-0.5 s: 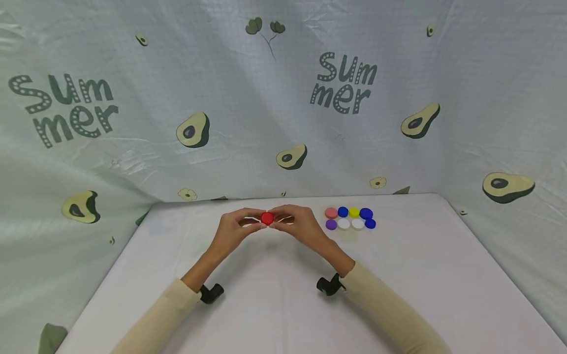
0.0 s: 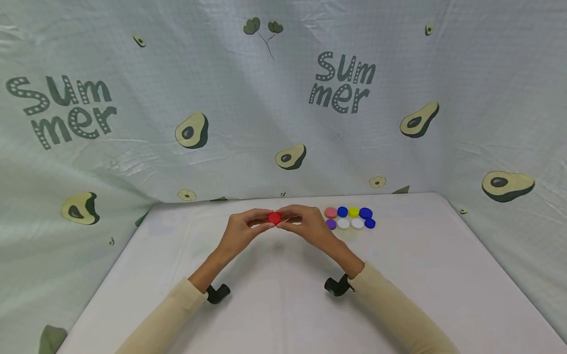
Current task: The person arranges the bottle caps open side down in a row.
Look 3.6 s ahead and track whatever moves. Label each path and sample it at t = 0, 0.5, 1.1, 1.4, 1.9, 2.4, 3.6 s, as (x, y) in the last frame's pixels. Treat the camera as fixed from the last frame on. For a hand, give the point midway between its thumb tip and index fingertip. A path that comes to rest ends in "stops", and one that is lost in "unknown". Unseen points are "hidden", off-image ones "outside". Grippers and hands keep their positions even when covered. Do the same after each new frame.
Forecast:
red bottle cap: (275, 218) (286, 217) (303, 221) (310, 223) (320, 228) (325, 225) (331, 229)
left hand: (270, 219) (281, 219) (298, 224) (305, 226) (315, 230) (320, 225) (325, 230)
right hand: (274, 220) (284, 219) (300, 224) (308, 227) (317, 232) (325, 227) (331, 230)

